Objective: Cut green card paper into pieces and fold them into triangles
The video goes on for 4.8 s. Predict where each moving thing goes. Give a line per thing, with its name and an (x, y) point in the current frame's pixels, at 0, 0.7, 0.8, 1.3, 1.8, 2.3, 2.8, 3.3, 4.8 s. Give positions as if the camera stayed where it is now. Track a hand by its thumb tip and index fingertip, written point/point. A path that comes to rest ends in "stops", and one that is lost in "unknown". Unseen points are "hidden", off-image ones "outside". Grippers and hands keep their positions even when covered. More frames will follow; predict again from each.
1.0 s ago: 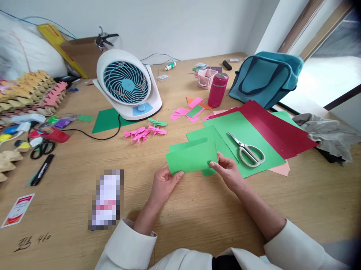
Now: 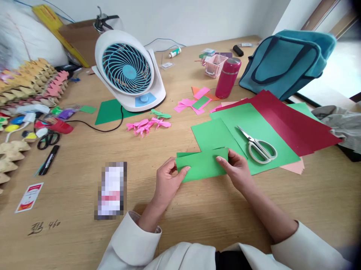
light green card sheet: (202, 165) (203, 167) (203, 167) (201, 168) (201, 168) (201, 168) (202, 172) (205, 196) (206, 192)
left hand: (188, 167)/(186, 169) (186, 164)/(177, 151) (185, 164)/(181, 158) (183, 163)/(179, 171) (183, 163)/(178, 172) (183, 163)/(178, 171) (183, 166)/(176, 175) (184, 190)/(178, 199) (216, 213)/(211, 187)
right hand: (217, 157)/(217, 157) (216, 155)/(219, 157) (216, 155)/(220, 158) (215, 156)/(220, 160) (216, 155)/(219, 161) (216, 155)/(219, 160) (215, 160)/(216, 160) (218, 181)/(216, 179) (226, 192)/(219, 185)

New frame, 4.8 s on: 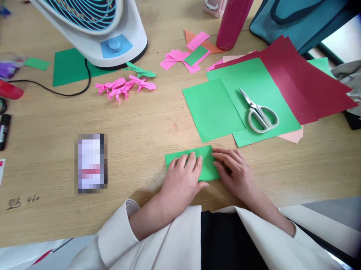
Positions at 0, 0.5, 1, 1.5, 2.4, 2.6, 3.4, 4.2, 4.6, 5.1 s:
left hand: (204, 182)/(201, 158) (206, 183)/(205, 160) (207, 185)/(204, 159) (209, 188)/(204, 160) (208, 184)/(202, 165) (196, 168)/(199, 167) (197, 173)/(204, 161) (212, 200)/(207, 165) (208, 202)/(207, 170) (208, 205)/(209, 172)
right hand: (217, 163)/(210, 156) (216, 164)/(209, 157) (215, 166)/(205, 161) (208, 160)/(203, 162) (208, 169)/(198, 160) (210, 163)/(200, 159) (211, 158)/(200, 156) (201, 157)/(189, 159) (201, 162)/(188, 162) (206, 161)/(192, 156)

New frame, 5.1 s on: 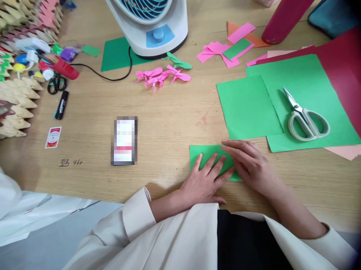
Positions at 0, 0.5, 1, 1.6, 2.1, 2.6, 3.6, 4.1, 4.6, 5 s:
left hand: (226, 203)/(233, 170) (227, 203)/(234, 169) (227, 202)/(234, 170) (226, 202)/(232, 170) (228, 203)/(232, 170) (223, 206)/(229, 170) (220, 207)/(224, 174) (220, 211)/(227, 174) (230, 214)/(229, 174) (243, 214)/(240, 176)
right hand: (234, 158)/(220, 150) (250, 153)/(243, 146) (231, 162)/(221, 155) (229, 163)/(219, 155) (230, 163)/(219, 155) (229, 163)/(219, 155) (228, 167)/(214, 156) (230, 167)/(217, 156) (237, 165)/(218, 158) (236, 167)/(218, 159)

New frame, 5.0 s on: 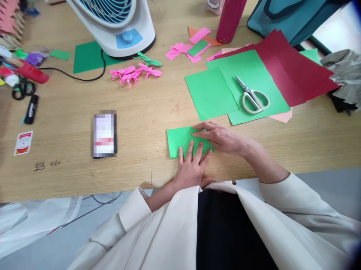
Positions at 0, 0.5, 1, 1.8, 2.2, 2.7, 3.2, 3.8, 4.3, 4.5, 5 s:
light green card sheet: (190, 141) (189, 142) (189, 141) (189, 141) (188, 140) (188, 136) (192, 130) (200, 124) (189, 120) (186, 118) (194, 124)
left hand: (217, 179)/(211, 150) (218, 180)/(213, 150) (209, 183)/(200, 152) (185, 177)/(174, 156) (175, 174)/(173, 155) (185, 156)/(185, 142) (178, 135)/(188, 131) (195, 121)/(191, 119) (185, 112)/(183, 113) (181, 110)/(180, 111) (195, 121)/(195, 124)
right hand: (205, 140)/(191, 137) (205, 141)/(192, 137) (205, 144)/(192, 137) (205, 144)/(192, 134) (198, 159)/(190, 146) (200, 150)/(193, 147) (208, 143)/(197, 137) (217, 122)/(209, 128) (201, 132)/(204, 146) (200, 132)/(201, 145) (205, 121)/(202, 131)

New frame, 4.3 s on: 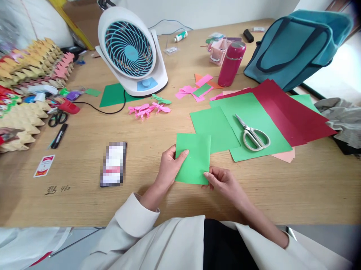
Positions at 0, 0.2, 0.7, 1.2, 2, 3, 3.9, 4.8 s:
light green card sheet: (193, 158) (190, 156) (197, 163) (201, 170) (189, 156) (174, 143) stops
white-handled scissors: (252, 134) (252, 134) (252, 134) (252, 134) (256, 134) (210, 189) (213, 187) (216, 187)
left hand: (189, 151)/(188, 150) (186, 149)/(185, 148) (198, 161)/(198, 161) (203, 169)/(204, 166) (186, 159)/(189, 151) (171, 144)/(174, 140) (176, 149)/(175, 142) (174, 148)/(174, 141)
right hand: (203, 172)/(207, 184) (203, 171)/(204, 183) (207, 163)/(204, 170) (220, 147)/(217, 152) (255, 139)/(259, 137) (220, 194)/(205, 205) (220, 190)/(205, 197) (218, 187)/(209, 200)

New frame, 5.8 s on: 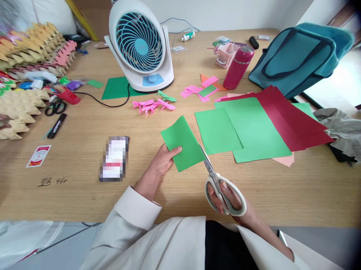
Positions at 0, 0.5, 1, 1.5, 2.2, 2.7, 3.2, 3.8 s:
light green card sheet: (183, 144) (186, 146) (187, 148) (188, 149) (190, 151) (188, 151) stops
white-handled scissors: (219, 183) (216, 178) (216, 178) (216, 175) (215, 172) (214, 172) stops
left hand: (183, 148)/(182, 141) (186, 150)/(185, 142) (188, 152)/(186, 144) (188, 154)/(188, 146) (190, 155)/(189, 146) (179, 142)/(183, 143) (180, 143)/(180, 146) (179, 143)/(179, 149)
right hand: (220, 182)/(208, 195) (218, 177)/(205, 188) (217, 176)/(205, 189) (216, 174)/(206, 186) (215, 170)/(202, 182) (215, 171)/(202, 182) (215, 169)/(198, 180) (219, 173)/(198, 183)

